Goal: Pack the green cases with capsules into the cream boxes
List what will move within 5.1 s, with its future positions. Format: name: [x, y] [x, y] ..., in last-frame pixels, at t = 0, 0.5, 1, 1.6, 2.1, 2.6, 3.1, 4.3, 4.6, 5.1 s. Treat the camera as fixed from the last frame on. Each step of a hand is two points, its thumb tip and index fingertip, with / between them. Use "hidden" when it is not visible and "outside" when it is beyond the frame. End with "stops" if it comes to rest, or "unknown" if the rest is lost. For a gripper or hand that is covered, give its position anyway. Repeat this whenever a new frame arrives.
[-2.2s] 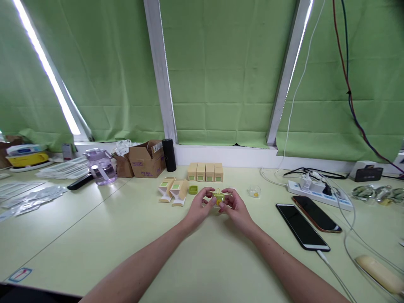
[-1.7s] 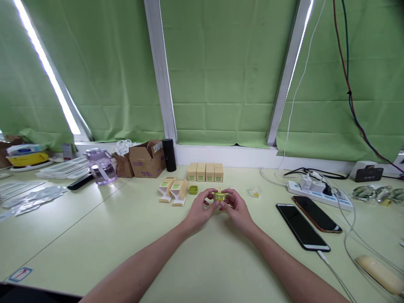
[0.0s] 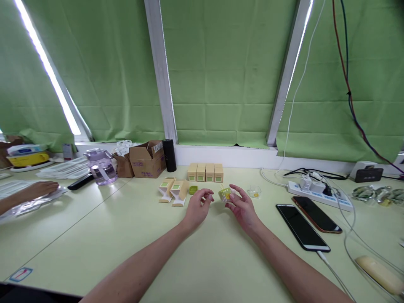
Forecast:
green-lidded capsule case: [225, 195] [223, 197] [220, 203] stops
cream cardboard box: [179, 193] [181, 189] [183, 186] [184, 186] [183, 184] [211, 187] [223, 191] [217, 199] [214, 200] [205, 184]
left hand: [211, 195]/[213, 194] [191, 186]/[191, 178] [186, 192]/[182, 187] [184, 192]/[178, 184] [182, 187]/[180, 179] [210, 194]/[211, 184] [218, 208]/[220, 191] [208, 204]/[211, 202] [215, 205]/[207, 195] [206, 188]/[198, 178]
right hand: [231, 194]/[231, 186] [222, 201]/[229, 187] [222, 210]/[222, 195] [225, 211]/[221, 196] [225, 206]/[224, 192] [217, 205]/[217, 196] [225, 199]/[228, 190] [231, 202]/[231, 188] [231, 201]/[230, 188] [229, 203]/[227, 190]

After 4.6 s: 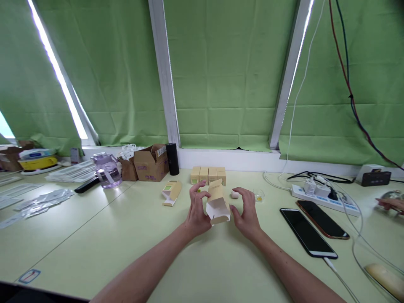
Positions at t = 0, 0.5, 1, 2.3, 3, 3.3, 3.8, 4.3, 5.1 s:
cream cardboard box: [217, 204] [209, 187] [214, 196] [220, 196] stops
left hand: [219, 209]/[210, 198] [209, 192]/[201, 181] [211, 192]/[203, 181] [220, 205]/[218, 191] [217, 201]/[218, 190] [217, 202]/[219, 191] [221, 203]/[220, 192] [230, 226]/[222, 186] [222, 206]/[220, 187]
right hand: [234, 205]/[234, 192] [232, 206]/[231, 193] [231, 210]/[225, 196] [228, 206]/[223, 193] [227, 207]/[224, 194] [228, 205]/[225, 194] [228, 202]/[226, 195] [232, 199]/[230, 192] [231, 201]/[226, 192]

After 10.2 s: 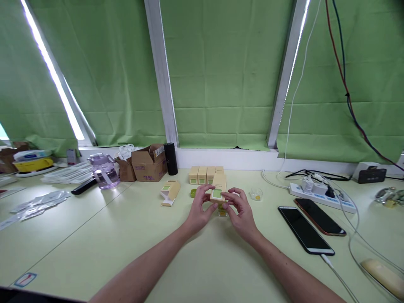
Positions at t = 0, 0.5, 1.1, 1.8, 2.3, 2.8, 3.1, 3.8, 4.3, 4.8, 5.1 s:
green-lidded capsule case: [222, 210] [222, 210] [224, 208] [225, 206] [227, 204] [227, 205] [231, 199] [229, 194] [228, 195] [224, 201] [221, 203]
cream cardboard box: [218, 189] [219, 186] [209, 188] [212, 202] [213, 206] [212, 207] [213, 207] [219, 213] stops
left hand: [217, 202]/[215, 189] [216, 201]/[214, 184] [213, 194]/[207, 186] [210, 209]/[209, 197] [209, 199]/[207, 195] [208, 194]/[210, 189] [208, 195]/[209, 188] [215, 199]/[217, 192] [213, 199]/[216, 192] [211, 204]/[216, 192] [211, 204]/[216, 192]
right hand: [225, 203]/[222, 194] [224, 207]/[219, 196] [220, 222]/[210, 205] [229, 211]/[225, 204] [231, 210]/[227, 201] [231, 209]/[228, 203] [232, 204]/[230, 195] [231, 200]/[233, 188] [229, 200]/[230, 189] [226, 206]/[224, 195] [223, 209]/[222, 198]

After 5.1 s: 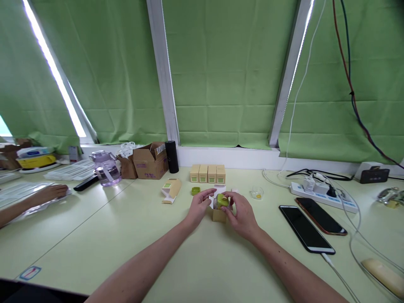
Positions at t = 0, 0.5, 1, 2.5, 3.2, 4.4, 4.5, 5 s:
left hand: [211, 202]/[217, 190] [212, 202]/[217, 190] [212, 202]/[218, 191] [215, 195]/[218, 191] [220, 201]/[217, 192] stops
right hand: [224, 207]/[223, 196] [223, 208]/[220, 203] [223, 203]/[221, 206] [234, 197]/[229, 193] [233, 201]/[231, 191] [226, 202]/[227, 193] stops

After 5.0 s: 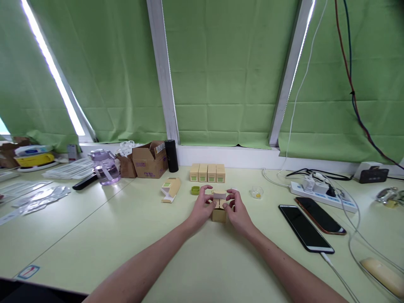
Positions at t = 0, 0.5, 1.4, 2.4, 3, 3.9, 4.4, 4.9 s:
left hand: [219, 202]/[213, 190] [219, 202]/[217, 198] [215, 200]/[218, 199] [218, 200]/[219, 198] [216, 204]/[219, 199] [217, 204]/[219, 199] [214, 198]/[214, 197] [215, 201]/[218, 196]
right hand: [225, 203]/[226, 193] [225, 203]/[226, 193] [227, 205]/[225, 203] [227, 208]/[225, 209] [226, 210]/[224, 212] [227, 211]/[225, 213] [232, 206]/[227, 201] [225, 212]/[221, 208]

